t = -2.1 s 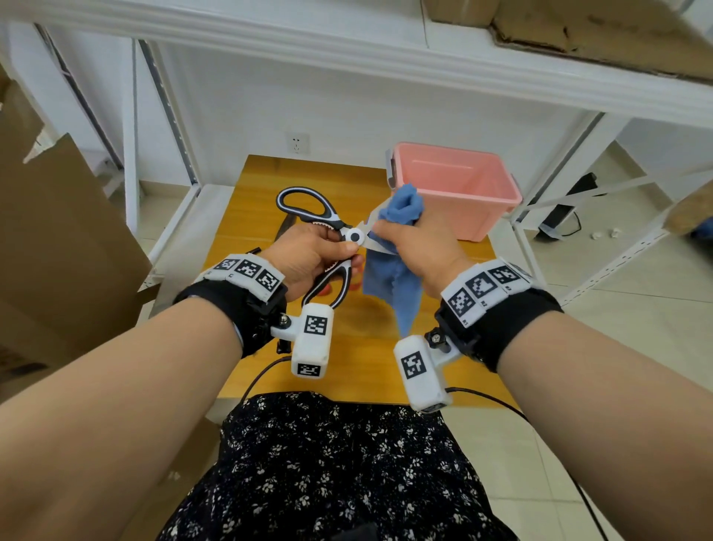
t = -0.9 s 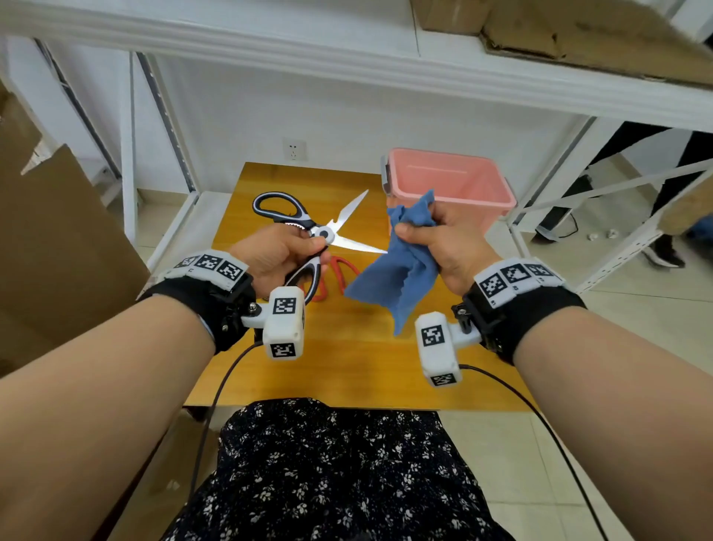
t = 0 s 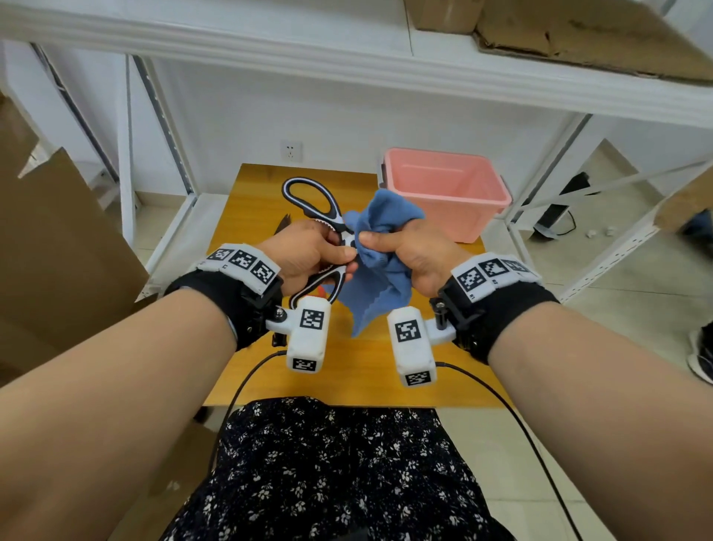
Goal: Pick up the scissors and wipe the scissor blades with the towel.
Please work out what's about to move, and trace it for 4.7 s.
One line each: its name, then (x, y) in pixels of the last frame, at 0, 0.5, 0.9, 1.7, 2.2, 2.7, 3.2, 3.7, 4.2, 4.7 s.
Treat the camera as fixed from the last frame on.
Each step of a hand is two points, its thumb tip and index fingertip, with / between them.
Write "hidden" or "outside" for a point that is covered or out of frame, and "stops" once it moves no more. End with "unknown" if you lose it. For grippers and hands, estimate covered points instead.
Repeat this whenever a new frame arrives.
black and white scissors: (338, 236) (350, 238) (350, 246) (332, 214) (354, 218) (345, 218) (330, 201) (350, 226) (350, 225) (345, 223)
blue towel: (378, 261) (388, 254) (400, 252) (376, 240) (391, 242) (400, 241) (395, 251) (401, 255) (393, 251) (380, 263)
left hand: (351, 256)/(353, 254) (361, 256)/(349, 248) (355, 262)/(352, 254) (344, 220)/(348, 224) (366, 229)/(375, 226) (355, 230)/(360, 229) (339, 206)/(342, 213) (333, 235)/(347, 225) (336, 235)/(344, 223) (327, 231)/(336, 219)
right hand: (356, 238)/(357, 241) (371, 227)/(373, 232) (391, 216)/(393, 225) (360, 214)/(353, 224) (368, 211)/(369, 224) (406, 204)/(406, 214) (397, 207)/(395, 224) (407, 215)/(395, 235) (386, 224)/(378, 227) (396, 215)/(372, 224)

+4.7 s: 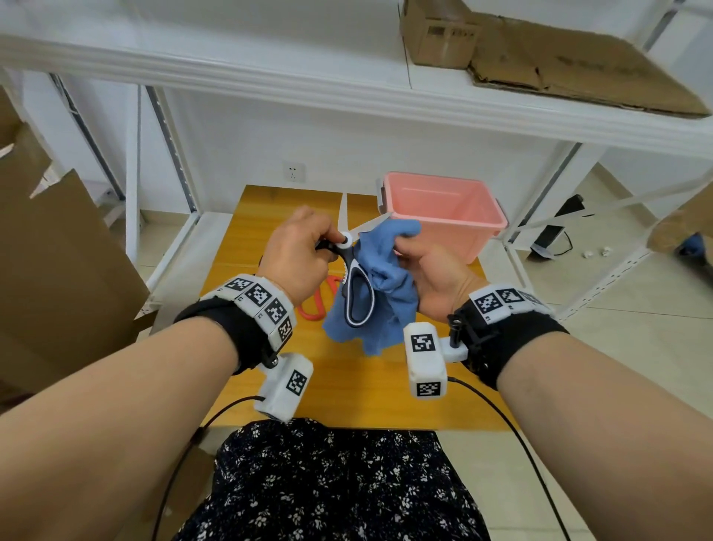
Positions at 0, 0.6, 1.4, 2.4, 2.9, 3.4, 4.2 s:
black and white scissors: (346, 245) (372, 256) (366, 253) (357, 312) (370, 276) (376, 294) (362, 294)
blue towel: (380, 284) (381, 273) (400, 276) (388, 287) (408, 300) (409, 312) (415, 323)
left hand: (328, 254)/(338, 242) (350, 261)/(357, 253) (353, 265)/(355, 253) (343, 295)/(354, 299) (366, 280)/(355, 288) (369, 291)/(383, 275) (350, 294)/(365, 286)
right hand: (395, 238)/(372, 247) (378, 238)/(381, 238) (399, 241)/(394, 255) (377, 296)/(379, 296) (385, 282)/(391, 286) (382, 303)/(391, 305) (397, 307)/(403, 313)

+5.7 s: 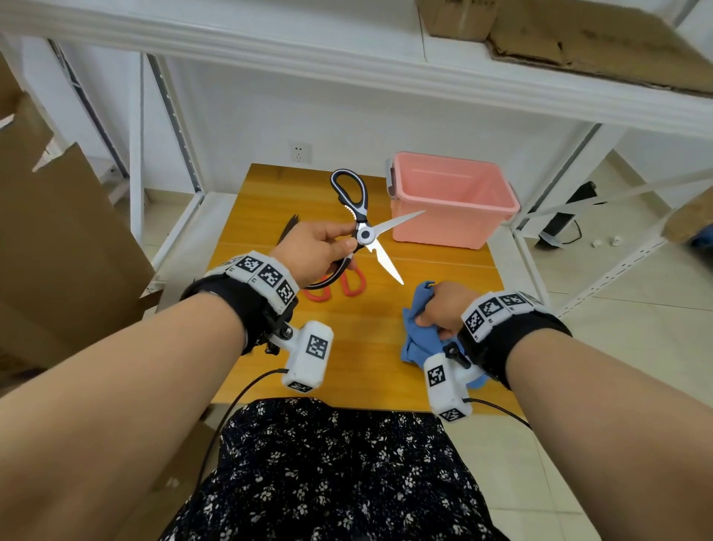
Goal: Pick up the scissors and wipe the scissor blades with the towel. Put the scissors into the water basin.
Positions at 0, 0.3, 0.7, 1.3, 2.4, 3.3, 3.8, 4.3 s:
black and white scissors: (361, 233) (365, 231) (366, 210) (378, 211) (387, 213) (461, 163) (437, 197) (432, 212)
left hand: (353, 241)/(363, 226) (357, 238)/(368, 223) (357, 230)/(366, 212) (374, 236)/(374, 241) (379, 242)/(374, 247) (401, 176)/(385, 183) (404, 189)/(383, 166) (405, 191)/(387, 165)
right hand: (418, 324)/(427, 318) (415, 322)/(430, 327) (396, 278)/(395, 276) (387, 253)/(390, 266) (390, 235)/(399, 242) (483, 168)/(497, 166) (461, 195)/(463, 192) (454, 210)/(454, 212)

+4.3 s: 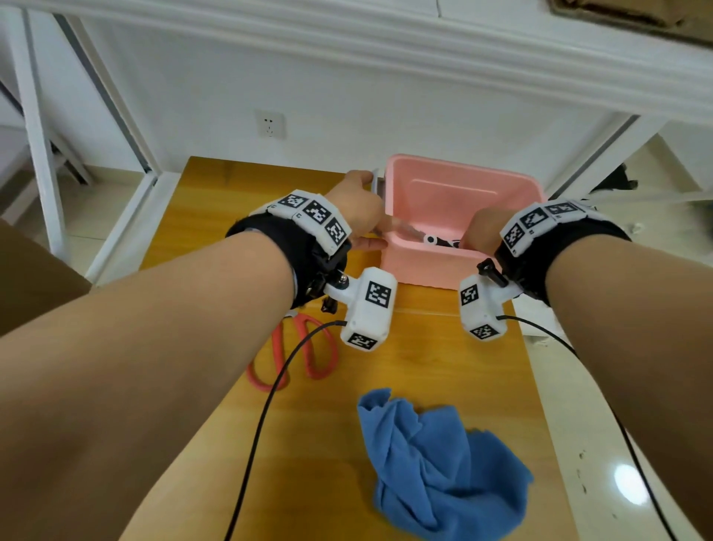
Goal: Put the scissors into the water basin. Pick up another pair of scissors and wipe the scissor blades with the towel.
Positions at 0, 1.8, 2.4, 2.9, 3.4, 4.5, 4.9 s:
red-handled scissors: (292, 337) (292, 337) (292, 337) (308, 301) (314, 304) (354, 256) (314, 270)
right hand: (467, 242)/(466, 241) (322, 348)/(327, 334) (322, 368)/(330, 365) (341, 340)/(342, 324) (320, 319)/(320, 333) (370, 304)/(382, 316) (322, 312)/(330, 319)

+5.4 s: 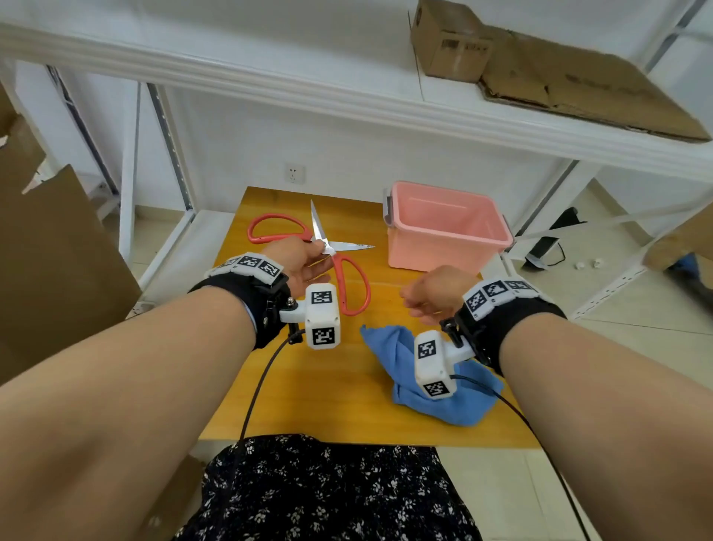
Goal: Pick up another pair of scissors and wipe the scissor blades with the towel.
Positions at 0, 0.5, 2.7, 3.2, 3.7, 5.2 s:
blue towel: (432, 377) (432, 377) (389, 273) (394, 289) (399, 308) (389, 300)
red-handled scissors: (328, 250) (346, 267) (352, 220) (345, 232) (371, 250) (364, 242)
left hand: (324, 250)/(328, 248) (343, 267)/(347, 266) (360, 230)/(354, 223) (351, 238)/(352, 241) (373, 254)/(381, 263) (368, 259)/(370, 259)
right hand: (405, 303)/(407, 311) (407, 331)/(409, 323) (386, 248)/(421, 227) unknown

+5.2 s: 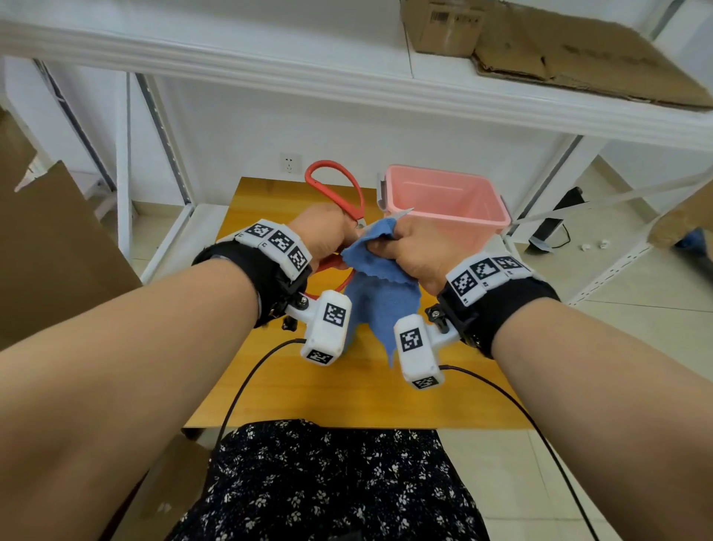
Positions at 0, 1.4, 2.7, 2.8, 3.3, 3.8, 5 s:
blue towel: (381, 284) (387, 254) (376, 286) (376, 287) (377, 288) (378, 294) (373, 297)
red-handled scissors: (353, 226) (349, 218) (352, 230) (352, 231) (352, 235) (356, 238) (343, 239)
left hand: (359, 244)/(360, 244) (355, 219)/(356, 220) (357, 241)/(357, 241) (357, 239)/(354, 240) (354, 241)/(353, 241) (358, 246)/(359, 247) (344, 246)/(348, 247)
right hand: (352, 248)/(385, 237) (406, 218)/(392, 224) (372, 253)/(397, 262) (373, 254)/(399, 264) (377, 263)/(387, 272) (382, 264)/(384, 274) (393, 287)/(399, 287)

